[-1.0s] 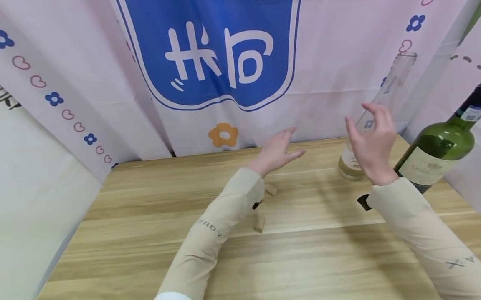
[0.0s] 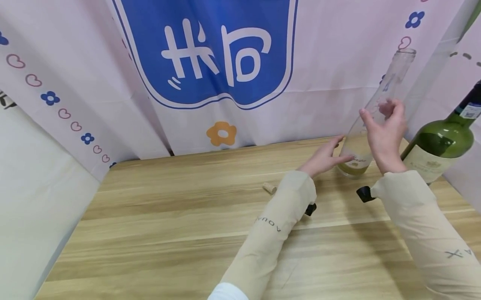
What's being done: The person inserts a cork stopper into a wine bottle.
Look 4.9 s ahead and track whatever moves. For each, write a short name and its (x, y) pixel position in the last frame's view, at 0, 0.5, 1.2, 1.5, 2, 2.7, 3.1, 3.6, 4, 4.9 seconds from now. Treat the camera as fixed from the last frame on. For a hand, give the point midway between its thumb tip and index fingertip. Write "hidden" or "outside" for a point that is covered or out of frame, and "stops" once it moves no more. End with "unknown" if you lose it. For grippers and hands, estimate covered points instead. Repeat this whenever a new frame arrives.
clear glass wine bottle: (372, 123) (371, 125) (357, 129) (343, 137) (319, 165) (305, 180) stops
left hand: (343, 145) (345, 147) (337, 155) (325, 167) (308, 188) (301, 203) (298, 201) (263, 218) (256, 225) (258, 226)
right hand: (366, 103) (362, 108) (344, 112) (327, 123) (303, 147) (290, 171) stops

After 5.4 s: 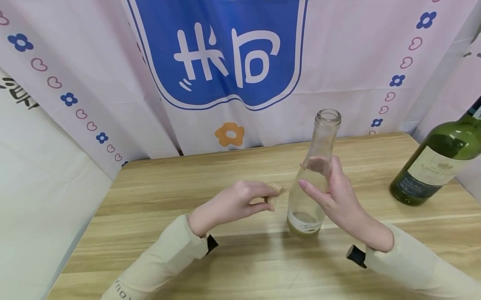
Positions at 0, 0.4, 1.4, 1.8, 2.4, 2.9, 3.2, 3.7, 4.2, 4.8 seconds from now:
tan cork stopper: (272, 202) (278, 182) (294, 113) (321, 97) (331, 105) (331, 111) stops
left hand: (271, 203) (274, 183) (288, 109) (315, 92) (329, 103) (329, 110) (328, 110) (300, 136) (288, 181) (302, 209)

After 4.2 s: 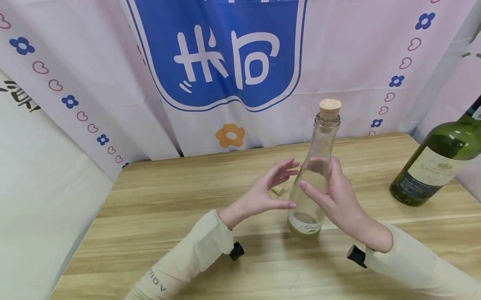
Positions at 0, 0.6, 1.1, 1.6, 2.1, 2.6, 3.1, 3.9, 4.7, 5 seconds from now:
clear glass wine bottle: (313, 182) (314, 180) (322, 169) (359, 135) (379, 117) (388, 114) (389, 119) (390, 120) (385, 123) (385, 123)
green wine bottle: (437, 161) (437, 161) (437, 161) (437, 161) (437, 161) (437, 161) (437, 161) (437, 161) (455, 148) (455, 149)
tan cork stopper: (329, 112) (329, 113) (340, 98) (388, 48) (419, 33) (426, 37) (419, 50) stops
left hand: (288, 182) (302, 209) (311, 203) (337, 168) (350, 150) (357, 144) (355, 150) (373, 159) (416, 171) (417, 173)
right hand: (301, 171) (301, 171) (306, 161) (340, 119) (363, 100) (375, 95) (375, 102) (417, 97) (479, 97) (476, 99)

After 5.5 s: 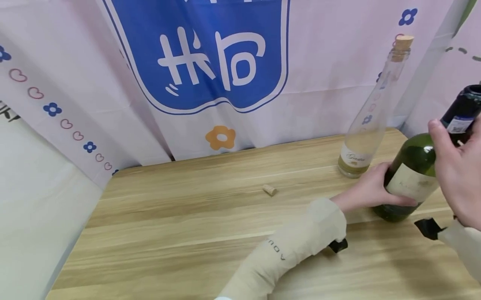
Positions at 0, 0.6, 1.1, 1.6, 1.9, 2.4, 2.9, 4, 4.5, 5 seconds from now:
green wine bottle: (419, 165) (368, 168) (304, 186) (283, 199) (282, 199) (273, 201) (279, 199) stops
tan cork stopper: (269, 190) (269, 190) (269, 190) (269, 190) (269, 190) (269, 190) (269, 192) (265, 172) (263, 153) (260, 134)
left hand: (401, 188) (356, 191) (311, 205) (290, 211) (288, 213) (269, 198) (266, 193) (260, 174) (259, 155) (256, 132)
right hand: (433, 116) (373, 123) (306, 145) (280, 164) (276, 165) stops

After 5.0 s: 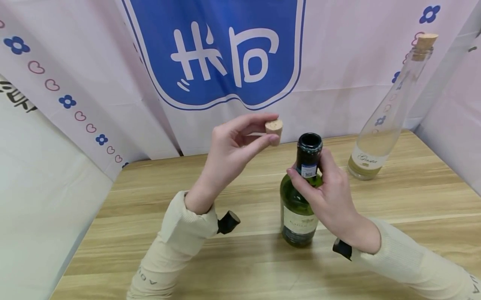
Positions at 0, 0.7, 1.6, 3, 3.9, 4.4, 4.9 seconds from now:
green wine bottle: (301, 196) (301, 196) (301, 197) (301, 197) (345, 187) (412, 165) (446, 153)
tan cork stopper: (274, 132) (309, 124) (312, 134) (312, 135) (370, 120) outside hidden
left hand: (270, 129) (302, 120) (309, 138) (292, 209) (335, 210) (391, 188) (418, 169)
right hand: (289, 165) (290, 163) (290, 161) (288, 162) (335, 149) (419, 114) outside

